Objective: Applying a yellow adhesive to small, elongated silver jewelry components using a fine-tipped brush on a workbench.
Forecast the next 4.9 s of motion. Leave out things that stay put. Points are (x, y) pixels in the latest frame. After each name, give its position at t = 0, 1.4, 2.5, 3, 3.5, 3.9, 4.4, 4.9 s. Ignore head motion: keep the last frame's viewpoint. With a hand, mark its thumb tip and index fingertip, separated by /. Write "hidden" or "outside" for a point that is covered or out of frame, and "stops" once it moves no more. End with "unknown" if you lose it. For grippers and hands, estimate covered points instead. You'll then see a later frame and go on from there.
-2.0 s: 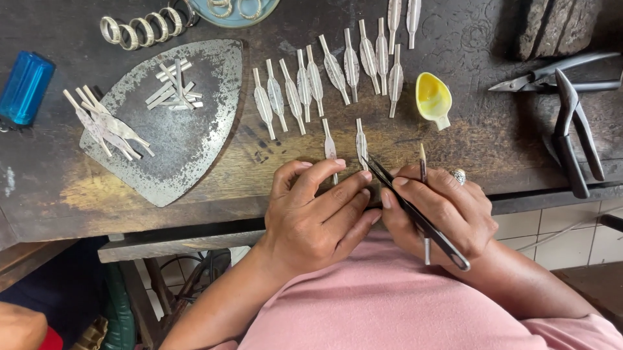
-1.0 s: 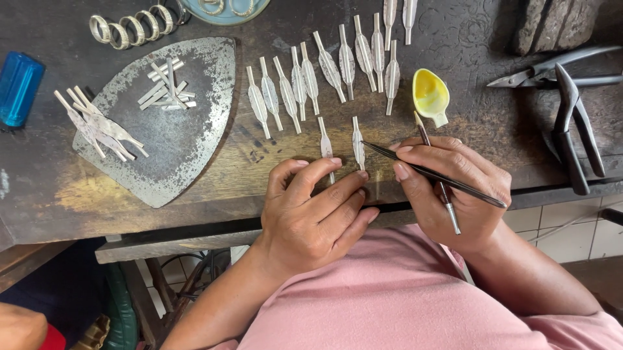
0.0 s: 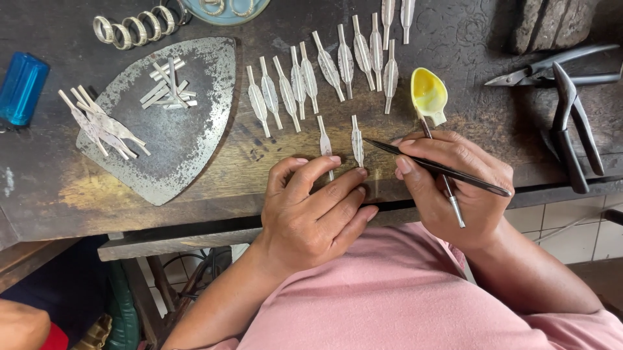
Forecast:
black metal tweezers: (437, 167) (443, 183) (444, 181) (441, 182) (438, 160) (434, 159) (438, 161) (441, 170)
fine-tipped brush: (441, 168) (442, 182) (444, 179) (442, 180) (441, 162) (436, 159) (442, 162) (443, 170)
right hand: (404, 155)/(404, 147) (405, 173)/(404, 166) (405, 169)/(409, 162) (403, 169)/(407, 165) (399, 150)/(403, 140) (397, 147)/(401, 139) (401, 148)/(405, 141) (405, 157)/(409, 151)

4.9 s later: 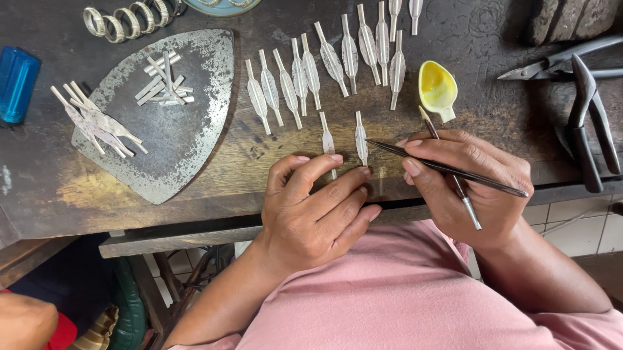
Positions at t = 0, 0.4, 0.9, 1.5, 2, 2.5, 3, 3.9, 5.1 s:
black metal tweezers: (447, 168) (445, 168) (445, 169) (445, 170) (447, 172) (449, 177) (450, 177) (453, 168) (411, 151)
fine-tipped brush: (450, 168) (448, 167) (448, 168) (447, 170) (450, 172) (450, 175) (451, 175) (456, 168) (420, 161)
left hand: (379, 204)/(364, 193) (365, 202)/(353, 198) (365, 201)/(355, 198) (365, 201)/(354, 198) (365, 201)/(354, 198) (366, 200)/(352, 197) (366, 200)/(353, 197) (387, 206)/(365, 174) (387, 209)/(363, 180)
right hand: (409, 154)/(413, 148) (408, 153)/(411, 150) (409, 154)/(409, 150) (408, 155)/(408, 151) (410, 158)/(413, 154) (407, 162)/(412, 158) (410, 163)/(411, 159) (412, 156)/(417, 146) (422, 171)/(382, 143)

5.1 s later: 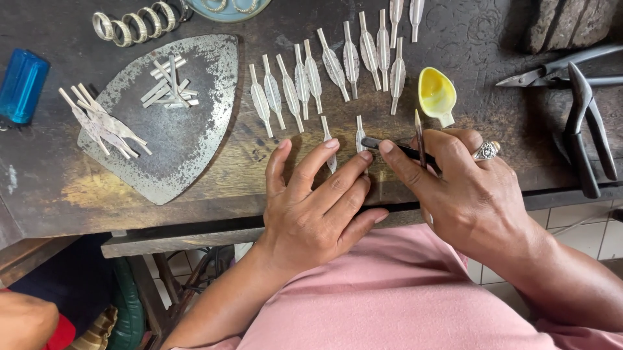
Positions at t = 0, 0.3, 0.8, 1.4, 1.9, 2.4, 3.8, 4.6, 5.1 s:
black metal tweezers: (414, 154) (411, 154) (411, 152) (409, 155) (470, 173) (484, 196) (448, 142) (454, 144) (454, 165)
fine-tipped brush: (422, 163) (418, 162) (418, 157) (415, 162) (496, 170) (500, 190) (450, 144) (457, 148) (452, 165)
left hand: (389, 210)/(366, 181) (390, 208)/(363, 181) (390, 206)/(363, 178) (391, 214)/(361, 187) (380, 235)/(359, 216) (389, 225)/(367, 206) (383, 215)/(362, 199) stops
right hand: (424, 173)/(385, 145) (419, 174)/(383, 144) (427, 172)/(382, 139) (424, 173)/(381, 145) (443, 177)/(459, 136) (449, 200)/(451, 166) (395, 134)/(410, 127) (402, 136)/(415, 131) (401, 160)/(414, 150)

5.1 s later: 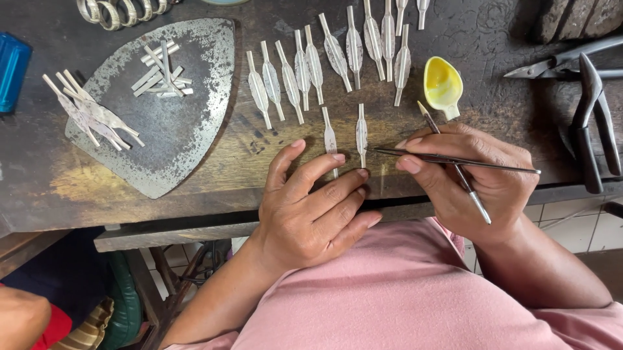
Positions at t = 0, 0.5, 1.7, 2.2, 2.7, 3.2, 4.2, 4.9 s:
black metal tweezers: (456, 161) (454, 161) (457, 159) (452, 166) (458, 163) (468, 151) (468, 160) (439, 224)
fine-tipped brush: (454, 161) (454, 162) (458, 161) (452, 165) (456, 163) (473, 163) (486, 182) (450, 228)
left hand: (380, 213)/(362, 197) (380, 213)/(362, 197) (382, 213)/(365, 194) (382, 210)/(359, 195) (382, 210)/(362, 193) (376, 219)/(362, 205) (382, 252)/(368, 230) (373, 224)/(354, 206)
right hand: (401, 155)/(414, 145) (399, 152)/(413, 146) (404, 154)/(417, 142) (399, 160)/(411, 153) (401, 159)/(417, 150) (429, 156)/(426, 139) (440, 162)/(439, 149) (411, 210)/(426, 201)

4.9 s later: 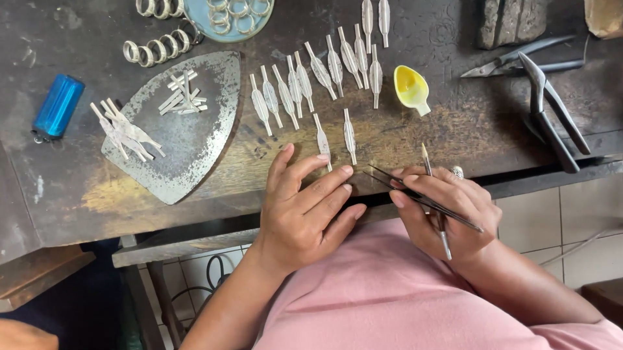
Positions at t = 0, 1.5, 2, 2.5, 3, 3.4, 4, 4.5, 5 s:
black metal tweezers: (425, 199) (463, 144) (462, 146) (461, 145) (458, 149) (455, 149) (420, 177) (409, 170) (414, 170)
fine-tipped brush: (436, 201) (477, 151) (474, 152) (471, 149) (468, 155) (464, 155) (430, 178) (413, 167) (428, 172)
leaf-shaped silver ring blank: (349, 136) (351, 99) (349, 92) stops
leaf-shaped silver ring blank: (322, 141) (322, 141) (322, 141) (324, 135) (335, 142) (341, 146) stops
left hand: (366, 205)/(348, 193) (383, 173)/(363, 141) (382, 168)/(363, 135) (342, 168)/(335, 154) (355, 188)/(338, 166) (336, 182)/(328, 177) (296, 188)/(285, 203) (181, 88)/(177, 99) (220, 116)/(224, 118)
right hand: (399, 190)/(411, 180) (440, 139)/(435, 136) (437, 139)/(435, 136) (435, 136)/(432, 134) (431, 143)/(440, 135) (425, 145)/(434, 136) (390, 178)/(392, 165) (377, 171)/(380, 158) (392, 176)/(392, 161)

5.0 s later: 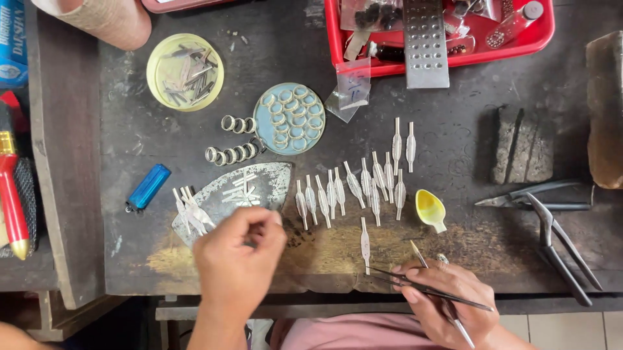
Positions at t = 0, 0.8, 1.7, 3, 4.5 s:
black metal tweezers: (430, 290) (510, 317) (435, 304) (426, 303) (427, 268)
fine-tipped brush: (442, 295) (520, 325) (445, 311) (435, 307) (435, 274)
short narrow silver strip: hidden (393, 253) (393, 253) (378, 256) (365, 252)
left hand: (273, 219)/(276, 222) (402, 291)/(386, 290) (381, 308)/(370, 294) (376, 310)/(367, 293) (377, 301)/(368, 288)
right hand: (410, 291)/(411, 276) (484, 302)/(488, 295) (411, 285)/(425, 280) (401, 279)/(414, 279) (405, 258)/(407, 251)

